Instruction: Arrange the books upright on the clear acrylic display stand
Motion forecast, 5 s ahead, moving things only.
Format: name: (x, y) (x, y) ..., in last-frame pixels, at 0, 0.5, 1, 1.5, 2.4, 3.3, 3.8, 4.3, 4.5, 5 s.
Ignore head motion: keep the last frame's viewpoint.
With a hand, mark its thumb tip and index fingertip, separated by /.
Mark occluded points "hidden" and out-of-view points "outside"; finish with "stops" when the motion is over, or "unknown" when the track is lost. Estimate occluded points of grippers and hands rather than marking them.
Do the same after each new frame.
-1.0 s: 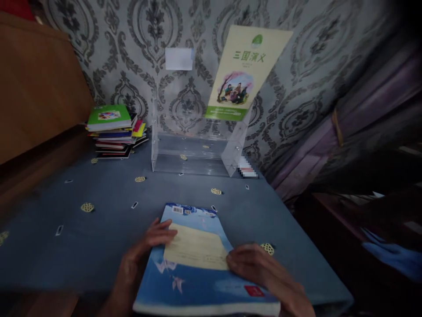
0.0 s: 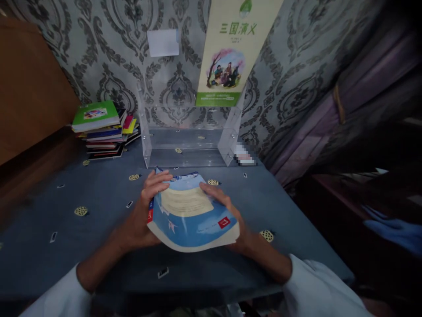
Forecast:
blue fairy-tale book: (189, 210) (184, 214) (185, 216) (181, 215) (178, 220) (180, 220) (175, 220) (187, 221) (171, 207) (178, 210)
left hand: (177, 223)/(168, 184) (156, 241)/(177, 221) (160, 242)/(176, 220) (157, 240)/(176, 221) (213, 258)/(207, 228) (161, 220)/(159, 199) (195, 259)/(193, 227) (177, 223)/(166, 239) (160, 189)/(147, 206) (151, 192)/(147, 197)
right hand: (202, 232)/(206, 189) (210, 225)/(186, 217) (174, 188)/(176, 174) (188, 229)/(189, 201) (168, 212)/(155, 209) (195, 211)/(195, 190) (195, 214)/(196, 193) (232, 197)/(212, 193) (219, 205)/(211, 195) (203, 196)/(203, 195)

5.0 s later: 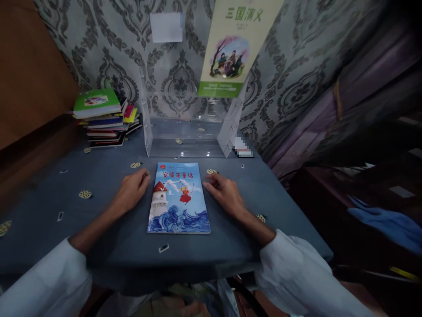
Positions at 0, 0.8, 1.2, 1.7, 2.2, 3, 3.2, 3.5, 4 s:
blue fairy-tale book: (179, 195) (179, 197) (166, 203) (155, 199) (157, 197) (157, 198) (167, 193) stops
left hand: (153, 177)/(150, 182) (163, 178)/(166, 167) (159, 176)/(168, 168) (188, 204)/(184, 182) (187, 195)/(186, 186) (189, 193)/(188, 179) (186, 183)/(186, 172) (177, 227)/(187, 199) (169, 204)/(175, 189)
right hand: (202, 183)/(203, 182) (194, 173)/(192, 162) (198, 173)/(198, 178) (201, 175)/(201, 186) (206, 170)/(200, 176) (197, 172)/(192, 176) (193, 166)/(188, 168) (192, 174)/(186, 170) (184, 205)/(182, 187)

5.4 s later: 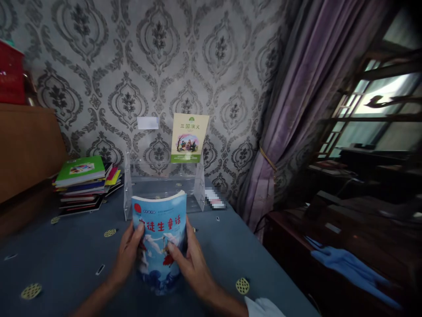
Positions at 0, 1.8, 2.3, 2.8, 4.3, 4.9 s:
blue fairy-tale book: (160, 242) (192, 114) (191, 120) (191, 123) (187, 138) (187, 138)
left hand: (145, 220)/(150, 214) (178, 120)/(176, 115) (179, 124)/(177, 115) (179, 127)/(177, 119) (175, 133)/(173, 129) unknown

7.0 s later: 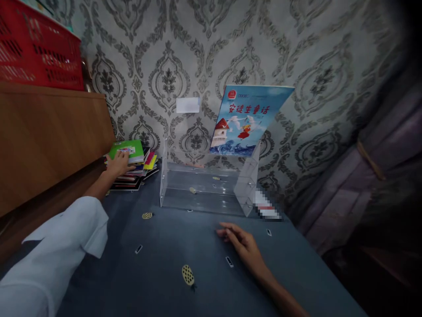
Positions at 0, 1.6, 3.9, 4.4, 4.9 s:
green book with cartoon picture: (127, 151) (127, 151) (127, 153) (123, 161) (119, 170)
left hand: (138, 164)/(132, 153) (133, 158)/(132, 161) (117, 156)/(118, 156) unknown

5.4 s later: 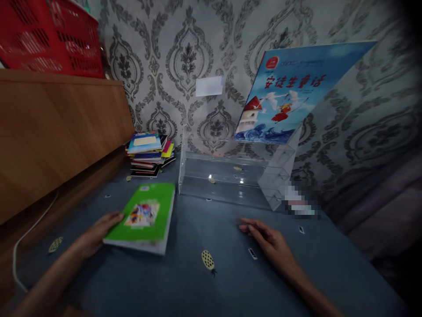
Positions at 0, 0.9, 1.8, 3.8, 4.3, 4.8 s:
green book with cartoon picture: (143, 216) (147, 227) (148, 226) (269, 281) (259, 274) (257, 282)
left hand: (125, 211)/(122, 214) (130, 155)/(139, 148) (149, 197)/(149, 188) (233, 226)/(233, 218) (229, 227)/(233, 220) (227, 226)/(231, 219)
right hand: (246, 224)/(237, 221) (248, 222)/(237, 220) (244, 226)/(237, 221) outside unknown

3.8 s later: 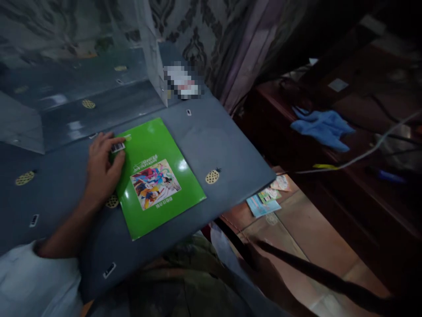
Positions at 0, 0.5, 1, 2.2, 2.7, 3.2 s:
green book with cartoon picture: (156, 178) (151, 177) (154, 182) (146, 174) (140, 170) (142, 165)
left hand: (122, 149)/(124, 139) (119, 153)/(125, 142) (121, 153)/(125, 141) (109, 148)/(116, 138) (133, 145)/(131, 130) (180, 198)/(185, 168)

